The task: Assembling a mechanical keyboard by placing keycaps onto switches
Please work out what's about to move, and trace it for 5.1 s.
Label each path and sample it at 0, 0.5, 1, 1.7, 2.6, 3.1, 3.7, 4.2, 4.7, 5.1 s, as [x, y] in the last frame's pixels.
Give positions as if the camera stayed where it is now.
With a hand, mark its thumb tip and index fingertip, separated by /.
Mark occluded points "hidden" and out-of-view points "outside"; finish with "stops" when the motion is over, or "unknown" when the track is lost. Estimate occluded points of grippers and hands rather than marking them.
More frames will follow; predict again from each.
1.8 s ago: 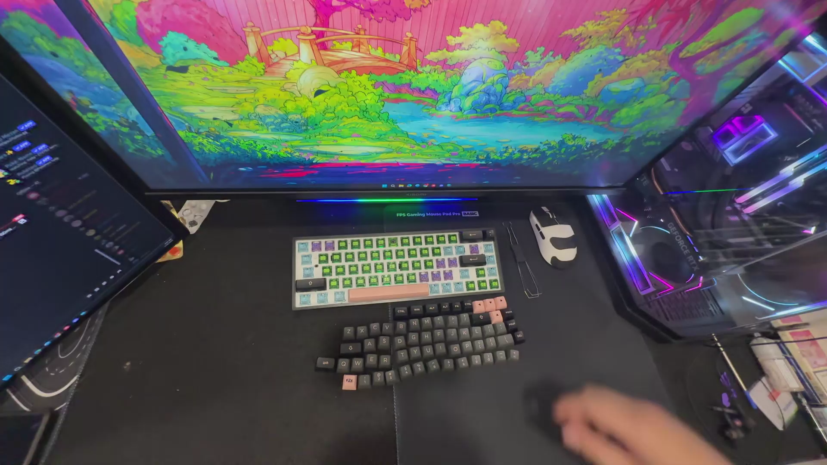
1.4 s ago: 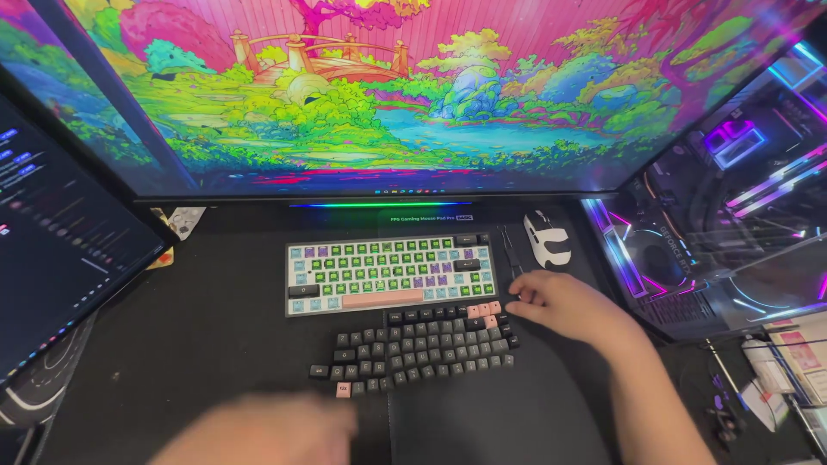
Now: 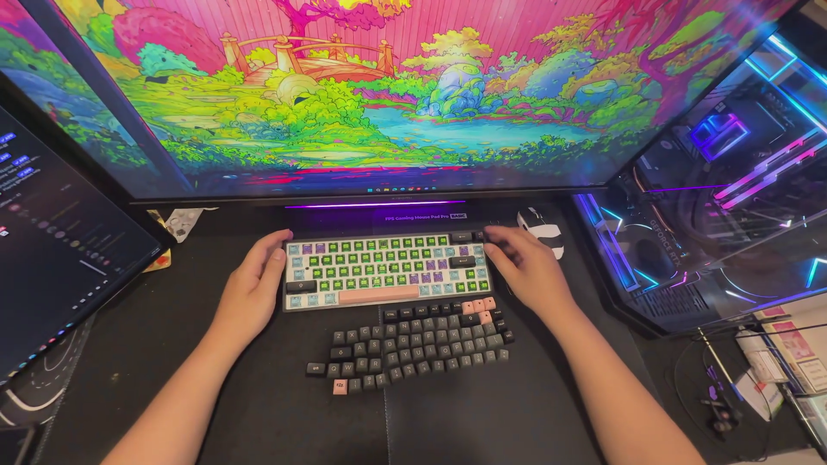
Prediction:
pink keycap: [490, 304] [490, 304] [490, 304] [491, 303] [503, 298] [488, 286] stops
right hand: [490, 250]/[486, 234] [498, 263]/[494, 243] [502, 271]/[496, 258] [498, 302]/[501, 297] [510, 299]/[506, 294] [496, 290]/[491, 285] [493, 290]/[489, 286] [494, 293]/[485, 288] [490, 317]/[473, 317] [501, 314]/[487, 316]

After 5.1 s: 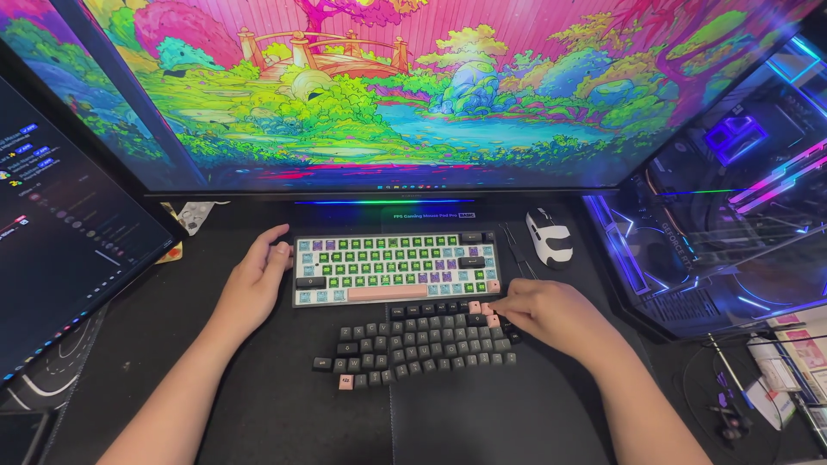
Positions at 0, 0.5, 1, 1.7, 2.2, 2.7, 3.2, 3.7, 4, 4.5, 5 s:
pink keycap: [487, 309] [487, 308] [484, 288] stops
pink keycap: [474, 307] [474, 307] [474, 307] [474, 307] [474, 308] [485, 310] [476, 292] [470, 288] stops
right hand: [508, 314]/[495, 316] [495, 314]/[488, 308] [493, 293]/[486, 289] [491, 290]/[480, 286] [484, 315]/[474, 314] [491, 315]/[488, 312] [490, 300]/[479, 294] [481, 296]/[468, 287] [476, 297]/[468, 291] [474, 311]/[461, 308] [484, 314]/[478, 308]

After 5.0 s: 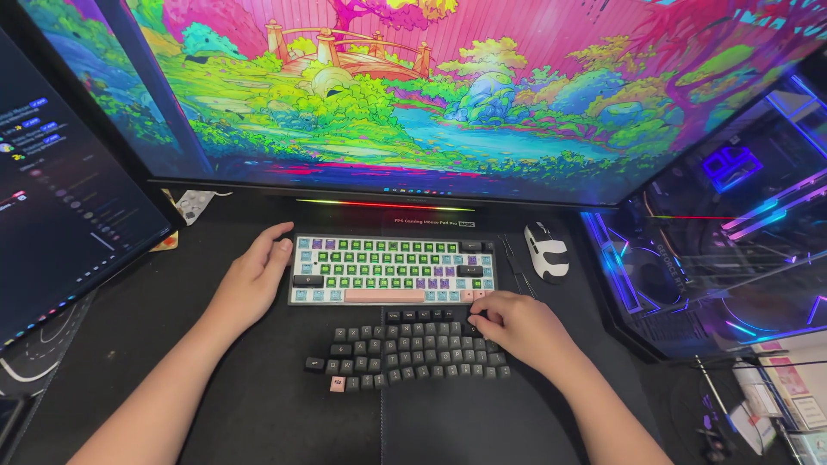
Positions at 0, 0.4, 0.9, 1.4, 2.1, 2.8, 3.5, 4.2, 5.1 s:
black keycap: [472, 318] [472, 314] [454, 296] stops
black keycap: [448, 314] [448, 314] [448, 314] [448, 314] [449, 313] [462, 314] [454, 308] [438, 298] [443, 296]
right hand: [480, 322]/[474, 317] [479, 324]/[477, 318] [462, 300]/[458, 296] [464, 299]/[458, 294] [460, 321]/[451, 319] [473, 322]/[467, 316] [464, 314]/[453, 306] [447, 305]/[435, 295] [451, 300]/[443, 301]

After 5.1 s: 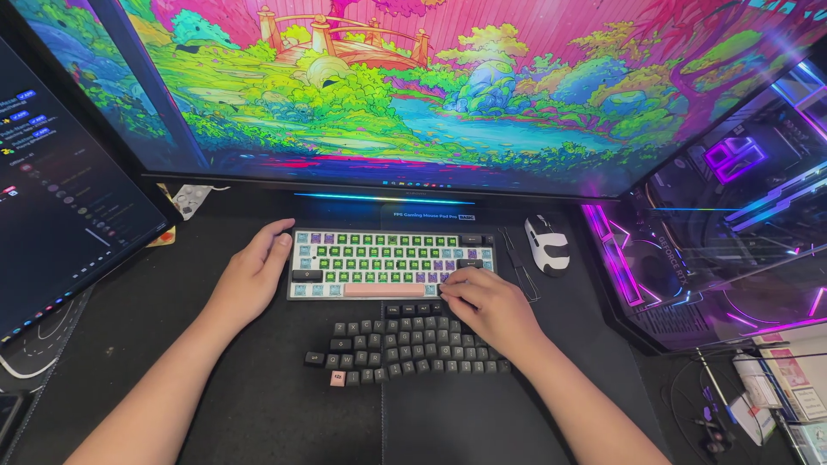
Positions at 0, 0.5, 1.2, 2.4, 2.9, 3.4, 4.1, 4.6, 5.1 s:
black keycap: [437, 307] [437, 310] [446, 305] [430, 291] stops
black keycap: [423, 309] [423, 309] [423, 309] [423, 309] [423, 309] [424, 310] [419, 346] [334, 291] [340, 290]
left hand: [285, 235]/[292, 224] [286, 236]/[291, 224] [285, 236]/[292, 224] [288, 234]/[292, 223] [288, 236]/[293, 224] [288, 236]/[293, 223] [408, 365]/[421, 337] [330, 302]/[336, 288] [330, 297]/[335, 291]
right hand: [452, 294]/[443, 295] [460, 318]/[448, 318] [455, 310]/[453, 305] [435, 303]/[428, 296] [445, 311]/[442, 313] [435, 316]/[431, 308] [423, 357]/[420, 344] [461, 319]/[454, 301] [486, 296]/[477, 288]

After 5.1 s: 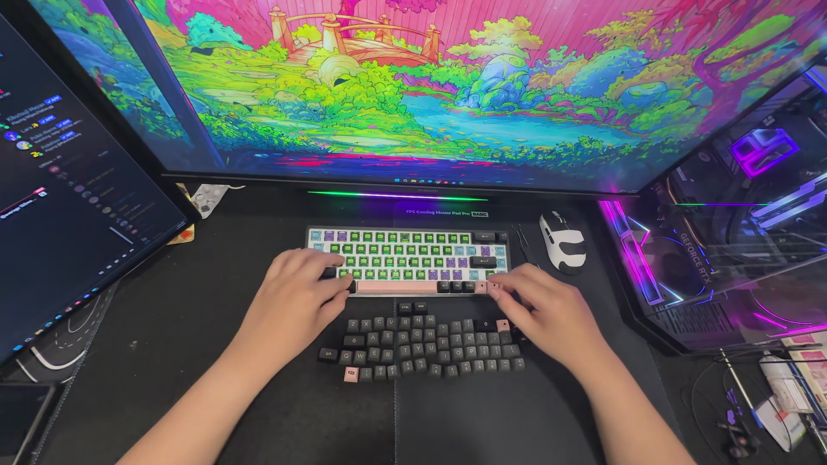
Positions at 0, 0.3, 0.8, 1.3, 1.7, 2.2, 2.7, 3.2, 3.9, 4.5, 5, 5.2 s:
black keycap: [404, 307] [404, 307] [404, 307] [397, 308] [397, 305] [400, 306] [388, 293] [316, 286] [313, 285] hidden hidden hidden
black keycap: [420, 307] [420, 307] [420, 307] [420, 307] [420, 307] [420, 307] [420, 307] [420, 307] [420, 307] [417, 303] [387, 305] [374, 301]
left hand: [342, 293]/[347, 287] [346, 305]/[348, 290] [402, 334]/[407, 304] [390, 309]/[390, 304] [397, 309]/[388, 307] [400, 313]/[396, 307] [385, 300]/[376, 287] [317, 292]/[309, 281] [313, 292]/[304, 290] [332, 276]/[321, 264] [390, 332]/[386, 291] [385, 329]/[396, 301]
right hand: [498, 294]/[489, 285] [502, 290]/[493, 286] [452, 320]/[435, 304] [471, 303]/[459, 300] [469, 302]/[456, 301] [470, 302]/[455, 301] [476, 302]/[460, 301] [480, 301]/[466, 298] [458, 312]/[442, 305] [408, 306]/[441, 318] [390, 298]/[420, 328] [392, 314]/[399, 337]

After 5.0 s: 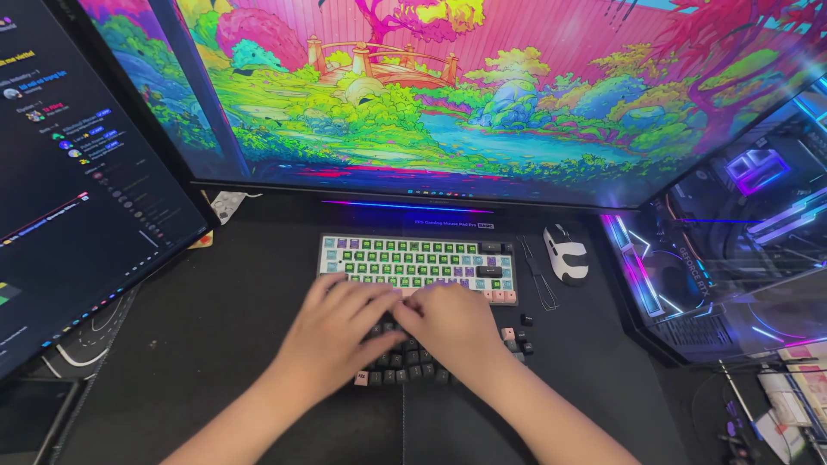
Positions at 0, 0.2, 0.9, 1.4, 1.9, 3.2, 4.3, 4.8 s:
black keycap: [398, 310] [386, 306] [345, 292] [344, 291] hidden [343, 292] stops
black keycap: [527, 320] [527, 320] [527, 320] [527, 320] [527, 320] [511, 284] stops
left hand: [402, 335]/[399, 296] [398, 332]/[409, 306] [346, 298]/[345, 289] [342, 299]/[336, 299] [344, 318]/[338, 305] [331, 255]/[324, 232] stops
right hand: [401, 303]/[430, 333] [404, 318]/[410, 341] [483, 300]/[474, 298] [509, 295]/[503, 291] [549, 313]/[542, 302] [521, 291]/[512, 280] [525, 301]/[512, 295] [528, 338]/[527, 334]

